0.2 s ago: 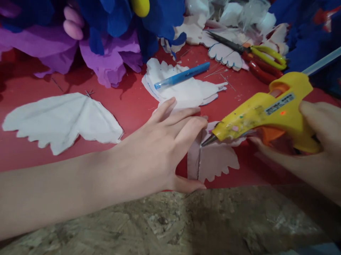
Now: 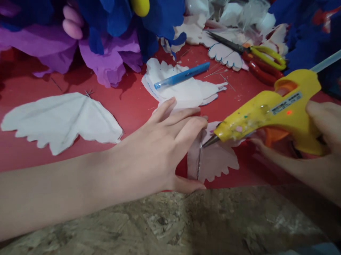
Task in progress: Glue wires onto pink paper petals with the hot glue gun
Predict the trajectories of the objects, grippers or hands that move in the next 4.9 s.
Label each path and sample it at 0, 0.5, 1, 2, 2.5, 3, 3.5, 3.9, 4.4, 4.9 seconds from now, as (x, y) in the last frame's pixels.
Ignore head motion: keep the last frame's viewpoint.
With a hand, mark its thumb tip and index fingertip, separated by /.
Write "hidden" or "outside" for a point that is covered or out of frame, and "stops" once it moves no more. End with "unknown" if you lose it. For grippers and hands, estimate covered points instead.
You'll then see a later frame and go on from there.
yellow hot glue gun: (278, 110) (284, 100) (286, 105) (281, 102) (280, 101) (292, 95) (326, 68) (307, 75) hidden hidden
left hand: (204, 191)/(210, 131) (206, 192)/(210, 127) (205, 189)/(210, 127) (203, 192)/(210, 127) (198, 189)/(210, 128) (210, 186)/(215, 125) (201, 154)/(196, 154) (178, 119)/(179, 114) (158, 93)/(174, 92) unknown
right hand: (252, 139)/(283, 133) (251, 132)/(278, 115) (251, 135)/(279, 123) (251, 134)/(276, 118) (258, 131)/(279, 107) (277, 129)/(277, 99) (277, 99)/(283, 92) (270, 98)/(287, 96) (266, 109)/(253, 98) (230, 115)/(208, 105)

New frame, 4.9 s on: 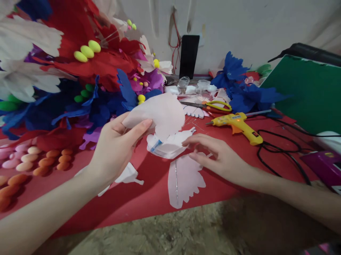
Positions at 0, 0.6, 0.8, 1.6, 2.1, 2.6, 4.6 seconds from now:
pink paper petal: (160, 114) (189, 145) (189, 160) (192, 186) (215, 165) (202, 180) (190, 179)
left hand: (153, 122)/(155, 121) (168, 145)/(173, 135) (170, 153)/(183, 129) (182, 170)/(192, 169) (166, 194)/(175, 194) (180, 195)/(189, 201) (169, 208)/(181, 210)
right hand: (189, 155)/(181, 150) (184, 147)/(185, 155) (187, 154)/(185, 162) (190, 174)/(193, 171) (214, 150)/(215, 146) (195, 166)/(197, 165) (188, 160)/(193, 165)

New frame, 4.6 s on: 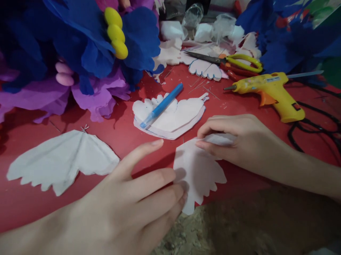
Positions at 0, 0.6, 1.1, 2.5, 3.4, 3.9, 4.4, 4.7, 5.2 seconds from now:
pink paper petal: (196, 175) (196, 175) (196, 175) (196, 175) (192, 178) (184, 181) (193, 177) (195, 194) (212, 161)
pink paper petal: (200, 170) (201, 170) (201, 169) (203, 172) (199, 168) (196, 174) (207, 172) (208, 187) (219, 159)
right hand: (197, 142)/(203, 149) (197, 141)/(202, 147) (198, 141)/(201, 146) (198, 140)/(199, 145) (204, 153)/(204, 155) (198, 157)/(198, 154) (207, 149)/(209, 153) (197, 158)/(201, 161) (213, 131)/(217, 136)

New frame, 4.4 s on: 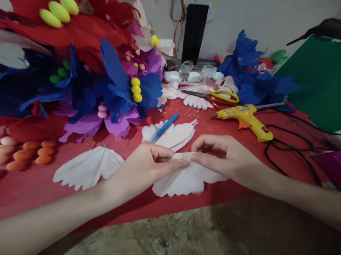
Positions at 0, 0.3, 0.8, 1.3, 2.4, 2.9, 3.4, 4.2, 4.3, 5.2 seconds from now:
pink paper petal: (180, 178) (181, 190) (193, 168) (194, 164) (198, 179) (198, 180) (189, 180) (187, 186) stops
pink paper petal: (189, 175) (189, 185) (197, 166) (197, 163) (201, 179) (201, 180) (191, 180) (189, 186) stops
thin metal wire: hidden hidden hidden hidden hidden hidden (187, 172) (183, 184) (183, 184) (186, 178)
left hand: (190, 164)/(181, 181) (193, 170)/(172, 189) (181, 165)/(163, 182) (178, 166)/(166, 188) (196, 193)/(199, 161) (194, 194)/(198, 160) (176, 190)/(186, 166) (168, 185)/(185, 168) (171, 189)/(185, 169) (172, 198)/(185, 169)
right hand: (189, 159)/(192, 163) (183, 166)/(186, 168) (193, 148)/(197, 151) (202, 128)/(202, 130) (190, 100)/(189, 105) (164, 116)/(161, 121) (205, 155)/(195, 159) (190, 174)/(192, 180) (190, 173)/(191, 179) (200, 163)/(197, 164)

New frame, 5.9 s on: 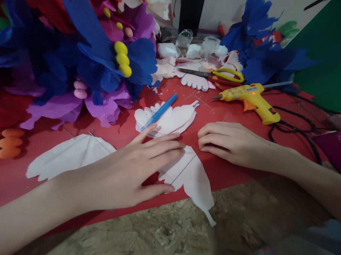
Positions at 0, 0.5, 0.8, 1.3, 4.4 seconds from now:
scissors with red and yellow handles: (210, 76) (210, 76) (210, 76) (210, 76) (233, 110)
thin metal wire: (187, 164) (189, 161) (192, 155) (205, 137) (228, 81)
left hand: (174, 186)/(188, 154) (173, 187)/(187, 154) (184, 192)/(192, 153) (199, 136)/(199, 147) (218, 82)/(228, 89)
right hand: (202, 146)/(199, 149) (202, 145)/(200, 147) (205, 144)/(201, 148) (220, 135)/(205, 138) (235, 132)/(230, 142)

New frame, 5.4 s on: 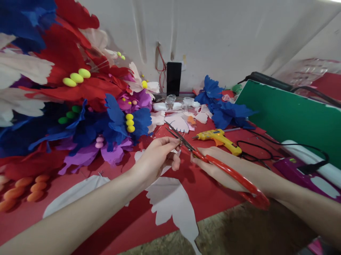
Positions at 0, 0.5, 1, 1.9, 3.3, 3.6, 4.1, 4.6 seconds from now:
pink paper petal: (173, 202) (173, 202) (173, 202) (173, 202) (173, 202) (173, 202) (181, 204) (182, 208)
pink paper petal: (174, 202) (174, 202) (174, 202) (174, 202) (174, 202) (174, 202) (182, 204) (177, 199)
scissors with red and yellow handles: (196, 153) (196, 152) (191, 140) (183, 121) (185, 128) stops
thin metal wire: (181, 143) (181, 145) (181, 145) (181, 143) (207, 205) (206, 201) (198, 191) (201, 217)
left hand: (178, 142)/(178, 147) (177, 148)/(174, 153) (179, 147)/(177, 151) (180, 145)/(178, 138) (174, 202)/(184, 204) (174, 202)/(184, 205) (194, 253)/(185, 201) (171, 189)/(175, 182)

